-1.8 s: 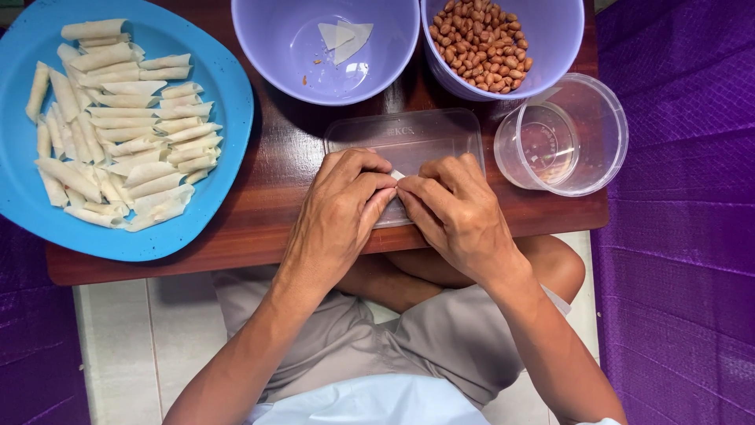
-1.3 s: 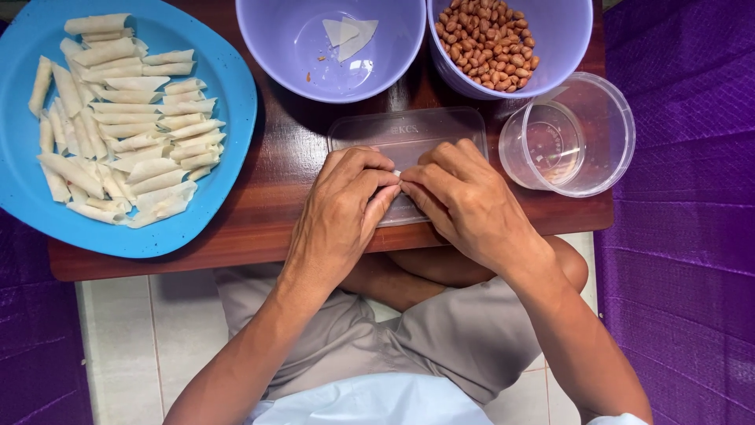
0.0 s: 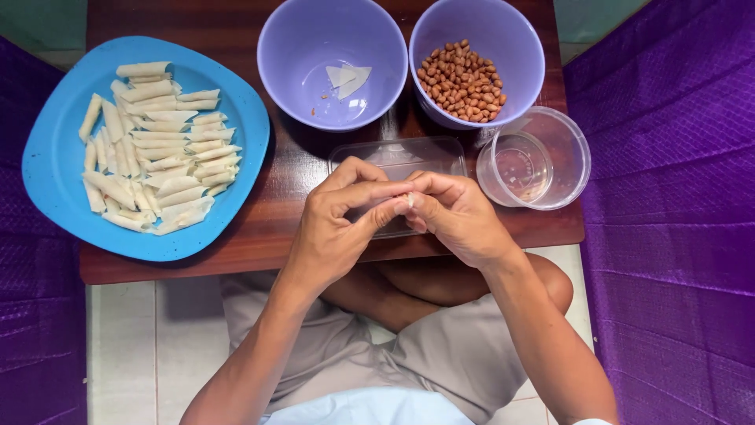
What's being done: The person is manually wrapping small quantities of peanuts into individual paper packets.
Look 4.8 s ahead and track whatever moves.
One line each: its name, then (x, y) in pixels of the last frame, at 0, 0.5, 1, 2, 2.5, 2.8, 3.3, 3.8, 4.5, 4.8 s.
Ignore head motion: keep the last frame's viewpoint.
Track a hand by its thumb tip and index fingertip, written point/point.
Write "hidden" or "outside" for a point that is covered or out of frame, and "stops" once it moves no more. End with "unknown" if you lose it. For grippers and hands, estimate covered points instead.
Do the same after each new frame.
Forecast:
rolled white peanut packet: (409, 201) (393, 189) (396, 183) (398, 181) (393, 180) (395, 180) (394, 184) (398, 178) (441, 172) (460, 184)
left hand: (406, 204)/(413, 184) (390, 181)/(395, 173) (390, 177)/(389, 175) (394, 182)/(390, 180) (398, 177)/(391, 182) (397, 181)/(395, 169) (401, 189)/(401, 172) (401, 181)/(403, 174) (442, 175)/(442, 172) (464, 193)/(457, 185)
right hand: (408, 197)/(401, 203) (399, 190)/(397, 176) (395, 190)/(396, 171) (397, 193)/(400, 169) (397, 192)/(411, 156) (402, 190)/(414, 155) (397, 189)/(399, 176) (412, 179)/(406, 174) (553, 167)/(529, 159) (543, 162)/(511, 168)

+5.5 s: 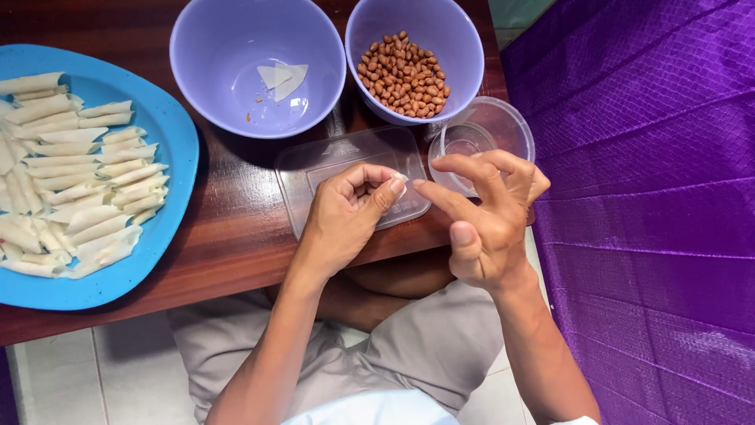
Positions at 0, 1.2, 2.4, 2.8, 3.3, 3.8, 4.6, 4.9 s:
rolled white peanut packet: (400, 181) (401, 185) (400, 191) (400, 195) (399, 200) (377, 214) hidden hidden
left hand: (402, 184)/(403, 178) (403, 188)/(407, 186) (411, 199)/(407, 191) (412, 204)/(406, 194) (412, 210)/(406, 199) (391, 223)/(382, 209) outside outside
right hand: (454, 226)/(410, 187) (444, 210)/(429, 180) (422, 207)/(443, 172) (421, 208)/(446, 174) (422, 216)/(448, 187) (401, 233)/(432, 191) (66, 232)/outside (109, 211)/(11, 174)

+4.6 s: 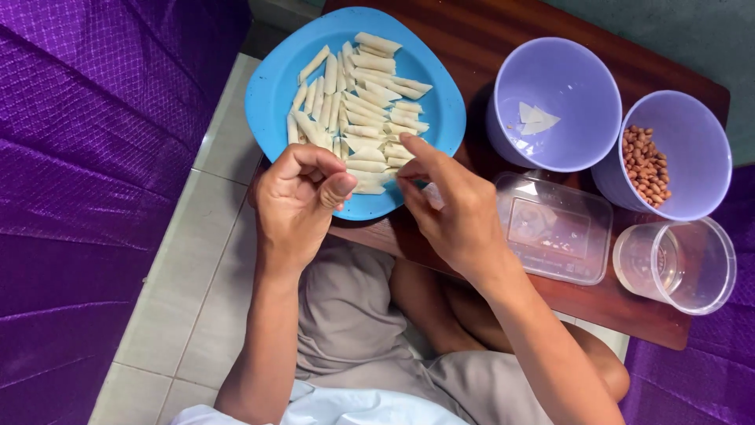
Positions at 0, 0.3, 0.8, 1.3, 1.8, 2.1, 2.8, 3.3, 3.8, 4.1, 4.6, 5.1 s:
triangular white wrapper: (540, 122) (540, 122) (540, 122) hidden hidden hidden (558, 236) (551, 247) (566, 249) (558, 248) (560, 258) (563, 267)
left hand: (352, 179)/(337, 171) (355, 170)/(349, 166) (533, 222)/(539, 214) (636, 168)/(645, 168) (531, 148)/(531, 156) (582, 161)/(580, 160) (595, 283)/(606, 238) (580, 254)/(585, 248) (590, 267)/(581, 269) (596, 280)/(565, 280) (599, 289)/(554, 294) (598, 297)/(551, 300)
right hand: (407, 187)/(407, 136) (442, 189)/(443, 141) (571, 259)/(571, 246) (607, 252)/(611, 234) (595, 244)/(609, 217) (595, 243)/(608, 219) (596, 265)/(614, 255) (599, 262)/(620, 248) (612, 264)/(623, 255) (592, 268)/(607, 254) (591, 273)/(603, 256) (591, 279)/(603, 262)

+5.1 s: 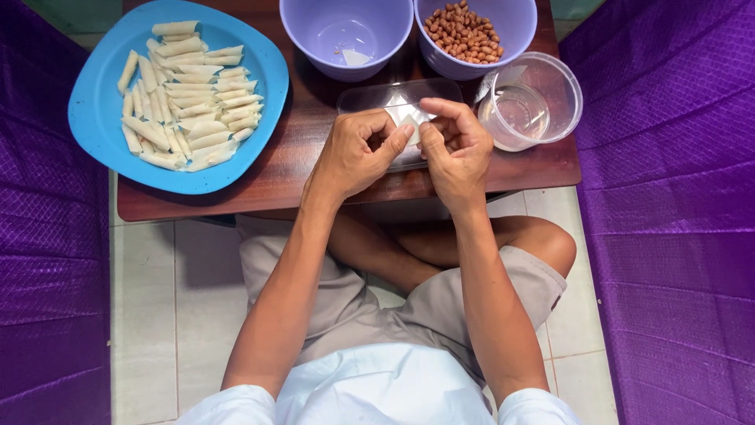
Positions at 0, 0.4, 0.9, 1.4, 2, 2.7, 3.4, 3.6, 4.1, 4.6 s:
triangular white wrapper: (409, 130) (407, 129) (406, 117) (398, 108) (403, 115) (403, 115) (399, 107) stops
pinch of peanuts: hidden hidden hidden hidden hidden outside (406, 111) (405, 112) hidden hidden
left hand: (414, 129)/(389, 155) (412, 129)/(395, 154) (395, 93)/(403, 88) (396, 103)/(398, 97) (419, 34)/(425, 27) (440, 19)/(447, 1) (401, 117)/(408, 99) (400, 116)/(407, 102) (403, 120)/(403, 117) (404, 120)/(401, 121)
right hand: (423, 124)/(424, 103) (424, 117)/(426, 96) (420, 100)/(445, 54) (410, 114)/(424, 65) (485, 19)/(472, 15) (469, 10)/outside (416, 116)/(408, 113) (414, 120)/(409, 113) (412, 111)/(409, 111) (411, 114)/(409, 111)

